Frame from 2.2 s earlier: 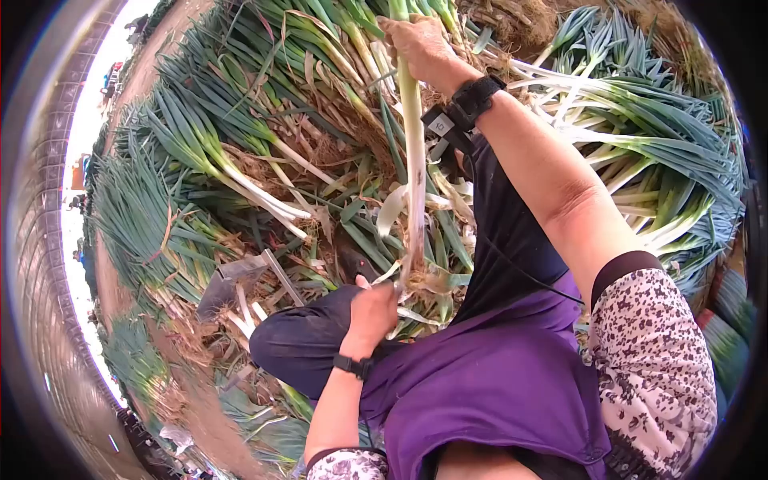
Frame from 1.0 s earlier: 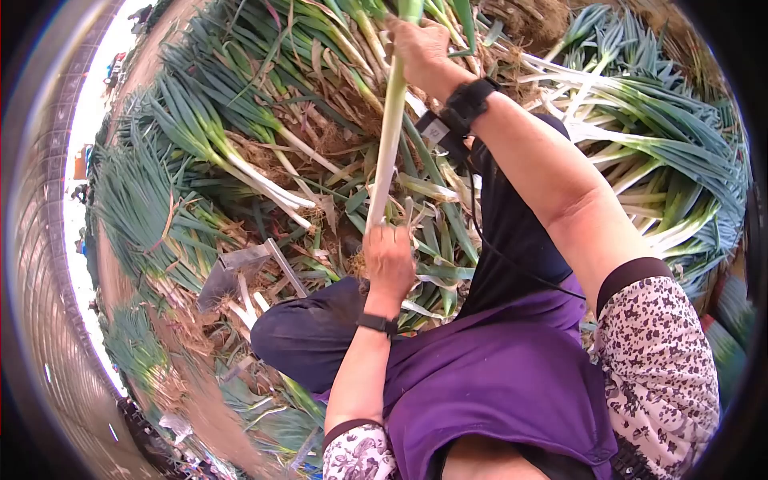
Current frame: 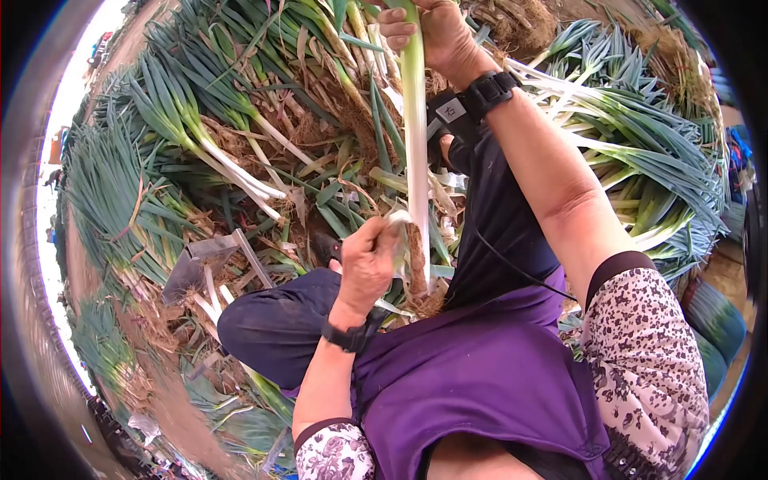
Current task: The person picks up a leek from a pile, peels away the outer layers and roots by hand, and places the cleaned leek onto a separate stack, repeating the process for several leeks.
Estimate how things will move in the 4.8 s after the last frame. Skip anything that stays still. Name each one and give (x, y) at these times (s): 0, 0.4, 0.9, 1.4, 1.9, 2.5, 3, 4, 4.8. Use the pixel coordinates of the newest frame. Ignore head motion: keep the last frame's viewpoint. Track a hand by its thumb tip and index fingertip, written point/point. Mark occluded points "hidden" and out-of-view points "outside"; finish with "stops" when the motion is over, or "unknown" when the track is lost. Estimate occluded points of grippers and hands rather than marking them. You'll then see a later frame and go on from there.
slender leek: (413, 78) (424, 76) (482, 58) (542, 46) (588, 112) (569, 123) (649, 226) (632, 237) (690, 304)
left hand: (396, 233)/(393, 236) (324, 244)/(333, 262) unknown
right hand: outside outside/(424, 4) unknown

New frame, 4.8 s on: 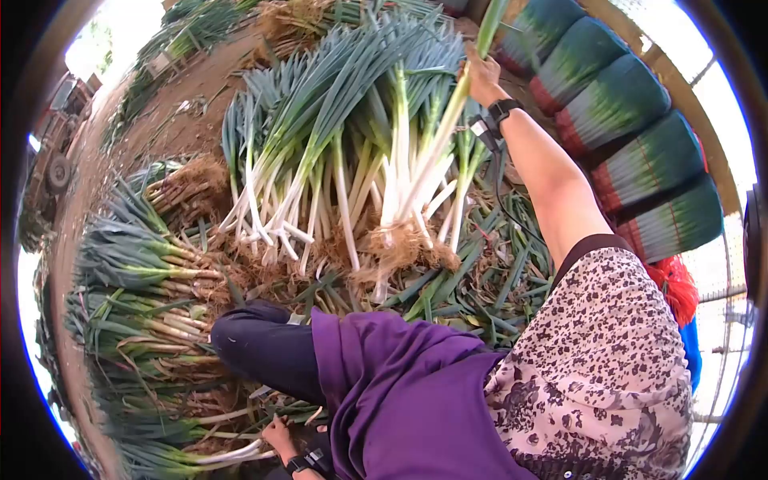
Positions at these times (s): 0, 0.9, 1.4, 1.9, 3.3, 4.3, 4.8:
curved leek: hidden (143, 299) (179, 267) (157, 343) (193, 392) (179, 364) (192, 366)
left hand: (271, 411)/(283, 417) (254, 420)/(258, 421) (265, 434)/(254, 427) (204, 403)/(200, 401) (184, 404)/(188, 393) (200, 401)/(208, 392) (202, 375)/(206, 366)
right hand: (467, 44)/(469, 53) (158, 286)/(164, 283) (210, 282)/(214, 278) (190, 366)/(191, 364) (159, 387)/(180, 389) (140, 351)/(145, 356) (150, 348)/(155, 353)

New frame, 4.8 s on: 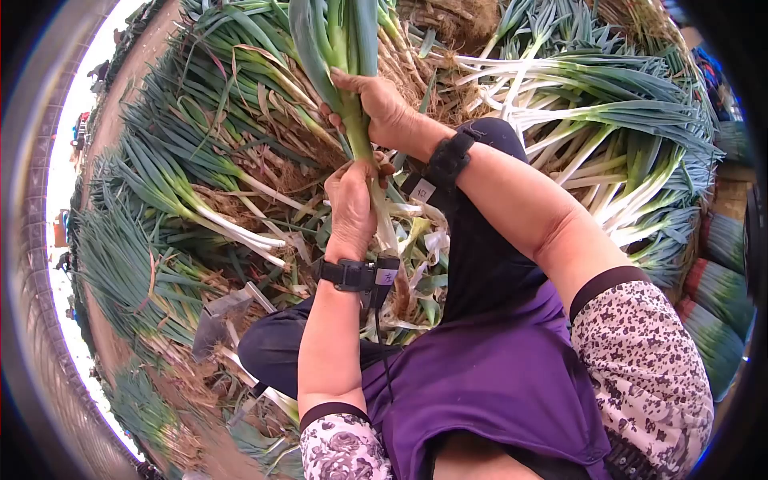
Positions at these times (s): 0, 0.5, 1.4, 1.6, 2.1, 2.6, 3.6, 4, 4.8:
curved leek: (359, 142) (338, 158) (362, 152) (363, 153) (367, 144) (390, 139) (447, 84) (423, 82) (402, 92)
left hand: (369, 164)/(381, 159) (337, 188)/(332, 186) (407, 243)/(384, 239) (388, 271)/(378, 273) (349, 291)/(345, 280) (408, 290)/(410, 294) (395, 364)/(387, 374) (357, 209)/(352, 193) (375, 269)/(342, 257)
right hand: (335, 74)/(328, 85) (325, 142)/(315, 111) (331, 111)/(348, 103) (342, 105)/(356, 100) (331, 82)/(336, 93) (347, 72)/(356, 79) (445, 48)/(444, 31) (428, 35)/(433, 41) (396, 14)/(418, 19)

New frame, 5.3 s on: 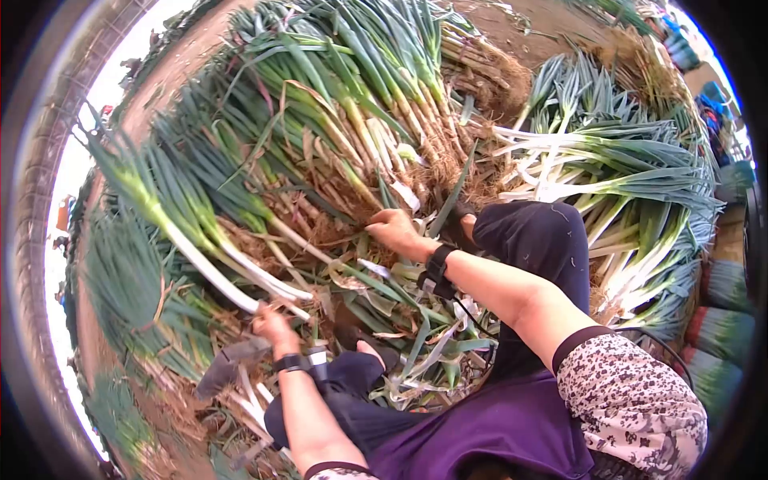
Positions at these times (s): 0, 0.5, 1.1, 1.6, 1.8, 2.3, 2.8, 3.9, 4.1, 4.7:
curved leek: (168, 228) (223, 243) stops
thick leek: (400, 102) (394, 97) (383, 84) (418, 153) (464, 230) (447, 291) (425, 293) (475, 234) (461, 218) (455, 206)
left hand: (259, 303)/(269, 305) (325, 277)/(326, 279) (376, 252)/(377, 255) (405, 170)/(421, 171) (430, 195)/(442, 197) (407, 212)/(422, 212) (399, 222)/(411, 221) (411, 226)/(403, 224) (404, 208)/(400, 215) (405, 209)/(400, 218)
right hand: (371, 227)/(371, 224) (421, 155)/(425, 150) (420, 158)/(418, 163) (466, 322)/(466, 323) (484, 396)/(478, 392) (441, 232)/(439, 246) (442, 237)/(462, 245) (420, 167)/(401, 168) (411, 172)/(395, 159) (399, 177)/(388, 165)

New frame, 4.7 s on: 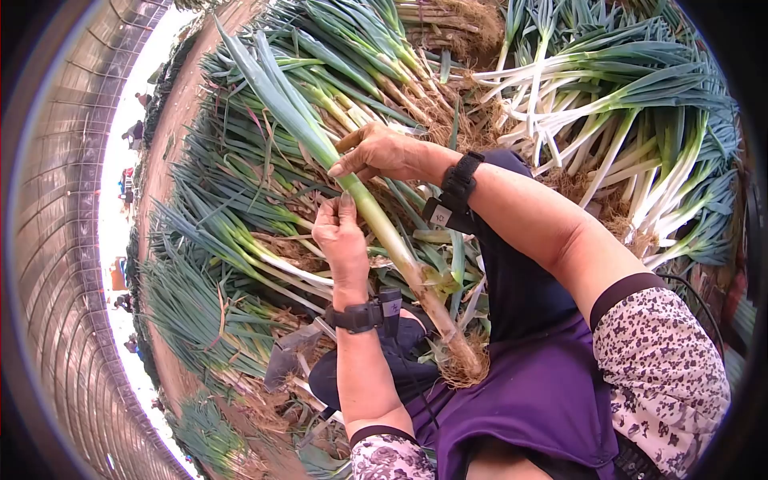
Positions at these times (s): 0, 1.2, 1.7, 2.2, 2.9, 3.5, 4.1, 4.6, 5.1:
thick leek: (353, 188) (404, 149) (422, 146) (452, 127) (458, 131) (432, 170) (451, 104) (463, 106) (472, 105)
left hand: (349, 195)/(352, 202) (454, 318)/(442, 319) (450, 275)/(434, 280) (448, 306)/(423, 276) (427, 341)/(423, 357) (441, 342)/(442, 335) (424, 336)/(384, 325) (402, 279)/(411, 286) (420, 352)/(387, 338)
right hand: (333, 172)/(334, 161) (365, 98)/(375, 90) (390, 82)/(400, 83) (428, 50)/(424, 66) (417, 73)/(432, 79) (397, 90)/(409, 96) (452, 49)/(458, 57) (455, 55)/(466, 60) (463, 47)/(472, 52)

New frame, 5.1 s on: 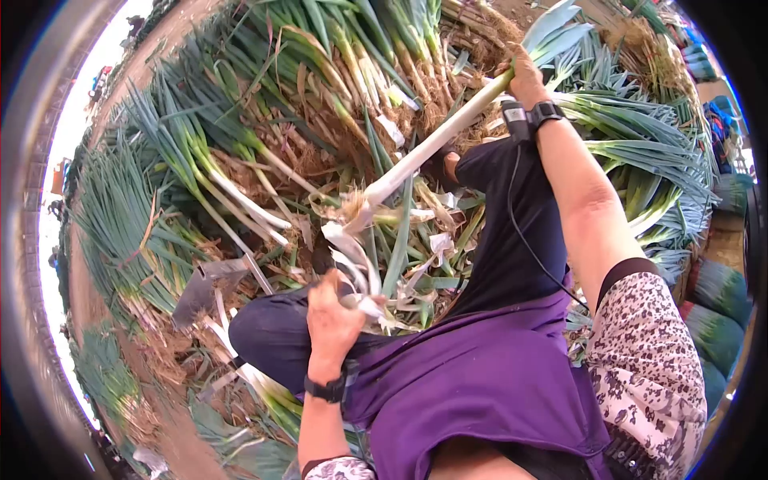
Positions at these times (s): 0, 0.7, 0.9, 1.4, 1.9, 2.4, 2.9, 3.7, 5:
thick leek: (490, 91) (578, 41) (662, 87) (661, 258) hidden hidden hidden hidden hidden
muddy leek: hidden hidden hidden hidden (440, 26) (403, 52) (412, 50) (369, 156) (351, 172)
left hand: (377, 299)/(341, 276) (309, 240)/(319, 253) (329, 235)/(336, 252) (361, 243)/(360, 251) (395, 252)/(390, 246) (380, 256)/(373, 241) (384, 248)/(378, 235) (338, 114)/(350, 123) (315, 139)/(324, 141)
right hand: (507, 43)/(510, 51) (606, 12)/(611, 15) unknown

